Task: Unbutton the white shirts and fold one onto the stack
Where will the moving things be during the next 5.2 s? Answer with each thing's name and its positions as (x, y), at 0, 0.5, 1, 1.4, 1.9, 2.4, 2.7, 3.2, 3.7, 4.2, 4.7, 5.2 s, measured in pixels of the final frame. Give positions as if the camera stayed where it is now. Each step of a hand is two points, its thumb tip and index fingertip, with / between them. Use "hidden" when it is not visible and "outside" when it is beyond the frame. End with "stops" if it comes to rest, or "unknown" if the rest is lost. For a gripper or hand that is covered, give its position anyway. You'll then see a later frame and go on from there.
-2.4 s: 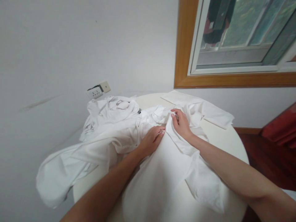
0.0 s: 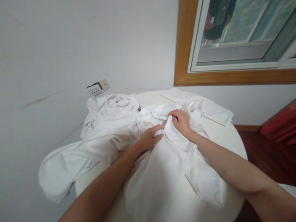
left hand: (162, 135)/(167, 129) (164, 133)/(167, 129) (164, 133)/(165, 129) (163, 129)/(163, 128) (161, 127)/(161, 128) (161, 129)/(159, 132) (163, 130)/(161, 133) (163, 130)/(161, 134) (163, 128)/(162, 132) stops
right hand: (175, 117)/(168, 116) (175, 116)/(168, 116) (174, 118)/(167, 117) (167, 128)/(164, 126) (166, 129)/(161, 125) (164, 131)/(160, 130) (165, 132)/(163, 131) (162, 131)/(166, 131) (163, 128)/(166, 129) stops

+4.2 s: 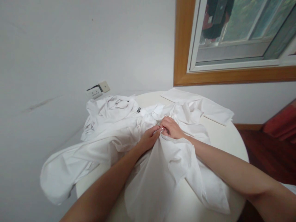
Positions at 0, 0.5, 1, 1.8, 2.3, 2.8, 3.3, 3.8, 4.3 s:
crumpled white button shirt: (171, 155) (171, 155) (171, 155) (170, 155) (169, 155) (171, 155) (171, 157) (172, 160) (176, 164)
left hand: (162, 129)/(161, 135) (160, 129)/(160, 135) (160, 129)/(160, 134) (153, 124)/(155, 129) (149, 123)/(149, 124) (161, 133)/(153, 121) (166, 138)/(152, 118) (163, 137)/(160, 122) (166, 142)/(164, 127)
right hand: (162, 130)/(162, 130) (161, 129)/(162, 129) (162, 130)/(163, 130) (165, 130)/(164, 130) (167, 126)/(164, 127) (166, 126)/(170, 114) (161, 128)/(159, 121) (162, 129)/(157, 126) (167, 121)/(168, 124)

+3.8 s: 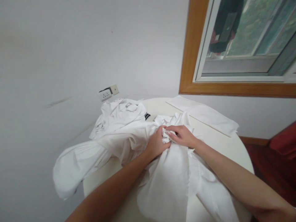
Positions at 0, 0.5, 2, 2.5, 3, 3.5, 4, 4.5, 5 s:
crumpled white button shirt: (177, 165) (179, 170) hidden (116, 109) (119, 122) (117, 122) (113, 120) stops
white short-sleeved button shirt: (203, 115) (203, 115) (203, 115) (203, 115) (203, 115) (203, 113) (201, 122) (191, 133) (187, 132)
left hand: (169, 142)/(167, 127) (171, 147)/(171, 133) unknown
right hand: (169, 134)/(164, 130) (173, 127)/(174, 130) (191, 115)/(186, 120) (188, 117)/(184, 122) (189, 119)/(187, 115) (195, 120)/(193, 120) (212, 138)/(207, 135) (220, 150)/(214, 148) (211, 146)/(205, 141)

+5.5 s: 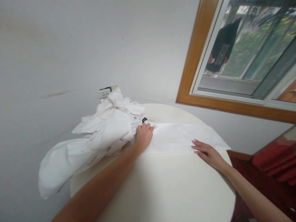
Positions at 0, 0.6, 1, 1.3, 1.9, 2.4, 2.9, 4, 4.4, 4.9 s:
white short-sleeved button shirt: (180, 139) (174, 138) (177, 147) (178, 157) (177, 159) (177, 159) (179, 161) (171, 156) (174, 165) (176, 172)
left hand: (153, 132)/(152, 131) (171, 153)/(170, 156) (165, 164)/(167, 165) (162, 173)/(162, 180) (157, 140)/(161, 135) (158, 137)/(159, 136) (158, 133)/(159, 134) (158, 91)/(158, 92) (167, 126)/(166, 124) (159, 138)/(163, 133)
right hand: (197, 152)/(192, 147) (203, 139)/(203, 131) (208, 151)/(198, 141) (223, 170)/(218, 167) (192, 138)/(190, 130) (209, 157)/(211, 163) (195, 144)/(191, 137) (187, 105)/(187, 99) (170, 136)/(168, 129) (184, 133)/(182, 129)

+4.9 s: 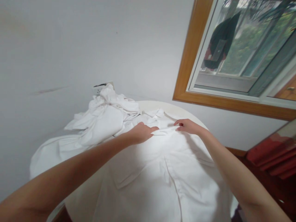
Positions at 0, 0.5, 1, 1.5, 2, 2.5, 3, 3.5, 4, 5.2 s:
left hand: (152, 135)/(156, 130) (127, 132)/(126, 137) (156, 141)/(158, 132) (153, 143)/(151, 136) (151, 141)/(148, 138) (154, 138)/(148, 133) (128, 106)/(132, 105) (159, 127)/(165, 124) (157, 128)/(161, 123) (160, 125)/(164, 124)
right hand: (177, 129)/(175, 126) (205, 122)/(201, 122) (168, 135)/(168, 126) (176, 132)/(179, 131) (195, 120)/(194, 117) (164, 127)/(162, 123) (168, 135)/(165, 133) (167, 141)/(166, 144) (163, 126)/(162, 120) (165, 124)/(163, 126)

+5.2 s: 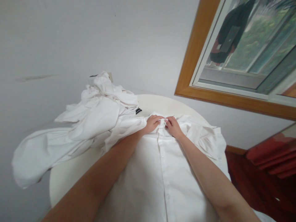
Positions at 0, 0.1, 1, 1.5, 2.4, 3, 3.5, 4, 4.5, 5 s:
left hand: (160, 121)/(164, 119) (160, 121)/(163, 120) (161, 123)/(162, 123) (161, 122)/(160, 121) (160, 122)/(159, 122) (155, 116)/(152, 116) (161, 122)/(164, 123) (160, 126)/(162, 125) (161, 126)/(161, 126) (160, 125)/(160, 126)
right hand: (166, 120)/(164, 121) (166, 120)/(164, 121) (163, 121)/(163, 123) (162, 124)/(161, 122) (163, 124)/(163, 120) (169, 120)/(168, 122) (174, 114)/(173, 115) (174, 112)/(173, 112) (173, 114)/(172, 115) (172, 115)/(172, 116)

